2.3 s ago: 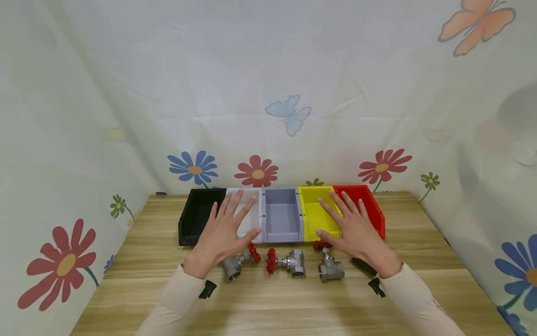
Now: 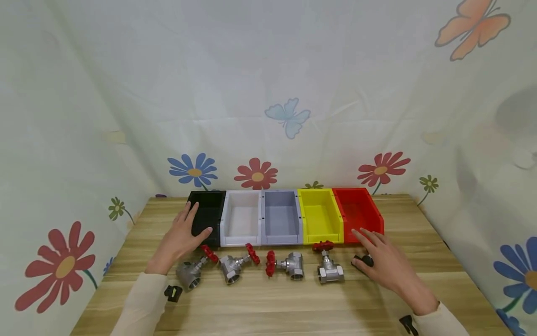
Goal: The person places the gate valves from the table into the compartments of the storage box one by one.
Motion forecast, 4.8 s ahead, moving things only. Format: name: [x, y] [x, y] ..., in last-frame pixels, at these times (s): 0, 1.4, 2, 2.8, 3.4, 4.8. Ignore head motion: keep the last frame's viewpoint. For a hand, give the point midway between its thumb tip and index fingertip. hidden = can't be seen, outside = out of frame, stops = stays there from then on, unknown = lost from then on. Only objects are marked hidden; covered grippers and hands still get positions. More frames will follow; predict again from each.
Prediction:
black gate valve with red handwheel: [366, 263] [366, 263] [367, 262] [366, 263] [369, 258] [368, 224]
left hand: [201, 214] [184, 213] stops
right hand: [346, 244] [352, 260] [349, 261] [351, 263] [354, 258] [357, 228]

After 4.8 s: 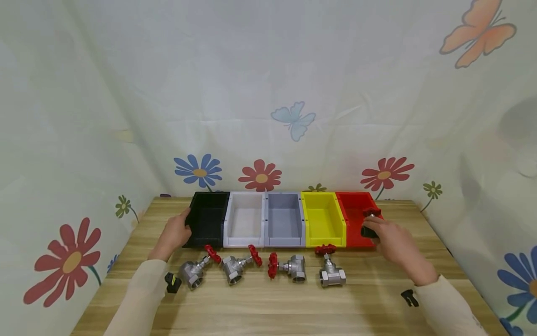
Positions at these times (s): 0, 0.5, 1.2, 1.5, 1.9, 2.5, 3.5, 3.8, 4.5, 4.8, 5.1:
black gate valve with red handwheel: [371, 228] [370, 220] [367, 216] [363, 215] [359, 218] [357, 221] stops
right hand: [359, 232] [359, 223] [357, 218] [353, 218] [350, 220] [346, 223] [343, 224] [343, 224] [345, 222] [346, 218] [347, 216]

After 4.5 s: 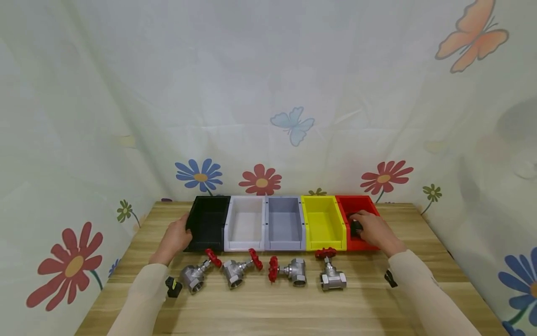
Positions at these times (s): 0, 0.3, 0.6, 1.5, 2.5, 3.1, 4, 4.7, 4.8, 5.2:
right hand: [346, 225] [347, 221] [347, 219] [340, 233] [330, 256] [322, 268] [319, 277] stops

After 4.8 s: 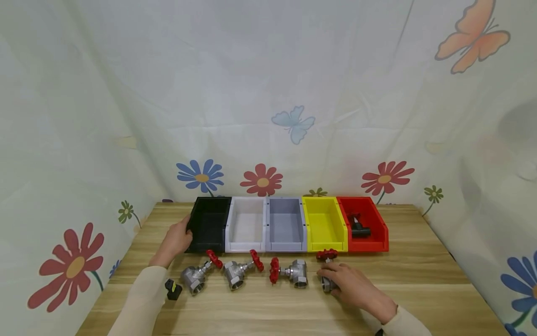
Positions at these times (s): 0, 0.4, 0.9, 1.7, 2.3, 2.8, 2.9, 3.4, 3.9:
silver gate valve with red handwheel: [332, 276] [332, 276] [332, 276] [335, 273] [338, 263] [338, 252] [338, 249] [335, 237] [332, 227]
right hand: [317, 280] [317, 279] [318, 279] [320, 276] [324, 266] [325, 257] [324, 255] [322, 243] [319, 233]

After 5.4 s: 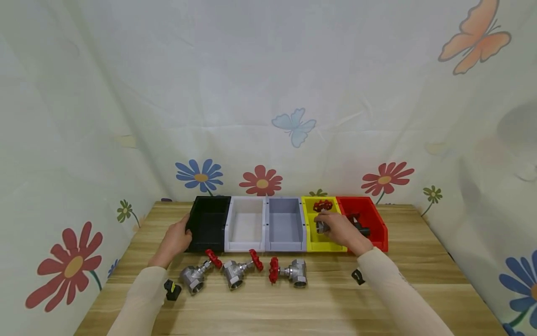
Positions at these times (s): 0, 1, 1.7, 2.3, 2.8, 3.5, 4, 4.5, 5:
right hand: [311, 226] [307, 229] [309, 231] [309, 227] [312, 225] [313, 227] [307, 235] [301, 251] [296, 265]

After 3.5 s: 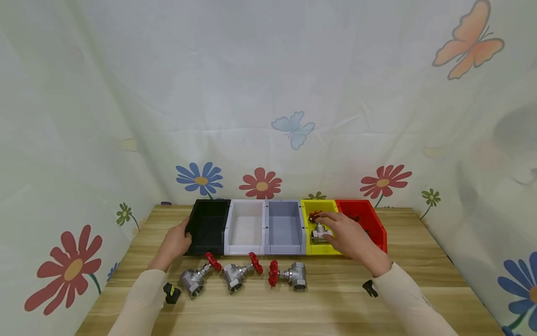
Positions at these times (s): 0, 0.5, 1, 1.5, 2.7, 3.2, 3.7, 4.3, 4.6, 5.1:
right hand: [313, 229] [307, 237] [301, 252] [296, 267] [292, 287] [291, 286] [292, 287] [292, 288] [292, 287] [289, 282]

